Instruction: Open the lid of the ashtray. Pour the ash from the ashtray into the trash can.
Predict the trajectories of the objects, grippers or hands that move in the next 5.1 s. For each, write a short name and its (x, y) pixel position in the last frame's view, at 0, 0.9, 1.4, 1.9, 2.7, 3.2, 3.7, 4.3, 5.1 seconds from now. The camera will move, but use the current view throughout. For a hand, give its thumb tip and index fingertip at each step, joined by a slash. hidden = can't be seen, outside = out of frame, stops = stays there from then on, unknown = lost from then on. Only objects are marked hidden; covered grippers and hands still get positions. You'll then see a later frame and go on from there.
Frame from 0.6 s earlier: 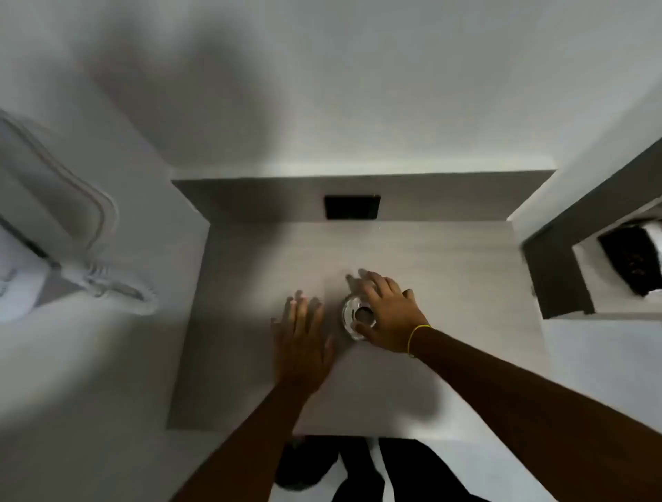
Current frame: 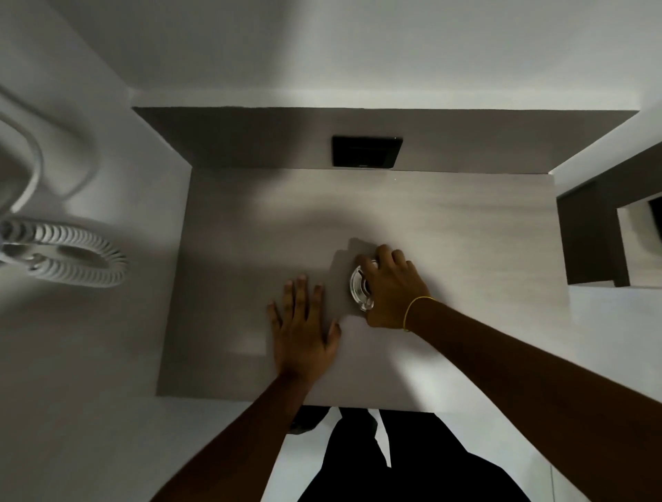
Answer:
metal ashtray lid with center hole: (365, 287) (367, 291) (395, 286) (453, 284) (466, 276) (466, 276) hidden hidden hidden
round metal ashtray bowl: hidden hidden (373, 286) (373, 286) (375, 289) (368, 306) (274, 465) (273, 416) hidden
left hand: (334, 321)/(316, 286) (334, 320)/(315, 284) (333, 319)/(315, 283) (332, 319)/(313, 286) (329, 321)/(313, 285) (315, 332)/(306, 308) (252, 494)/(231, 461) outside/(289, 488) (299, 494)/(300, 485)
right hand: (368, 319)/(365, 268) (370, 321)/(363, 263) (391, 320)/(390, 254) (452, 323)/(461, 260) (395, 275)/(388, 256) (388, 301)/(363, 283) (283, 462)/(259, 450) (269, 418)/(266, 416) (272, 409)/(245, 419)

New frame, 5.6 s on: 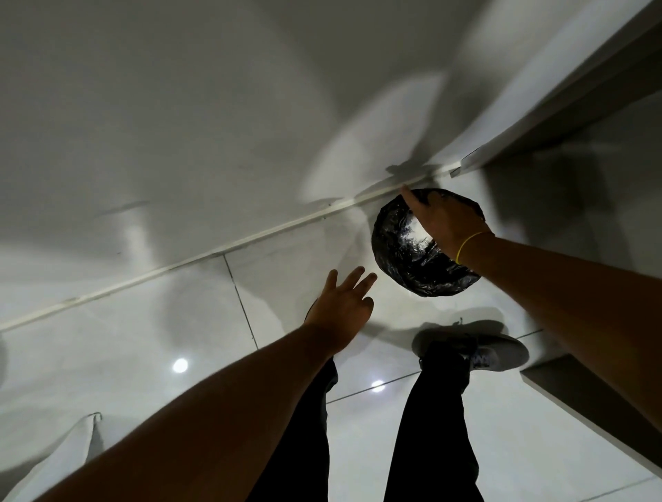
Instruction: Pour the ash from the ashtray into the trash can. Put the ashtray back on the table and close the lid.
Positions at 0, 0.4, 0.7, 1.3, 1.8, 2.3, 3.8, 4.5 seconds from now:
round metal ashtray bowl: hidden hidden (428, 227) hidden hidden (454, 246) outside outside
left hand: (345, 312)/(355, 303) (350, 314)/(358, 305) (349, 316)/(357, 307) (347, 315)/(355, 307) (349, 323)/(356, 311) (361, 314)/(392, 283) outside outside
right hand: (448, 226)/(405, 186) (455, 236)/(426, 195) (459, 237)/(442, 217) (459, 237)/(414, 203) (457, 233)/(414, 198) (469, 266)/(487, 229) outside outside

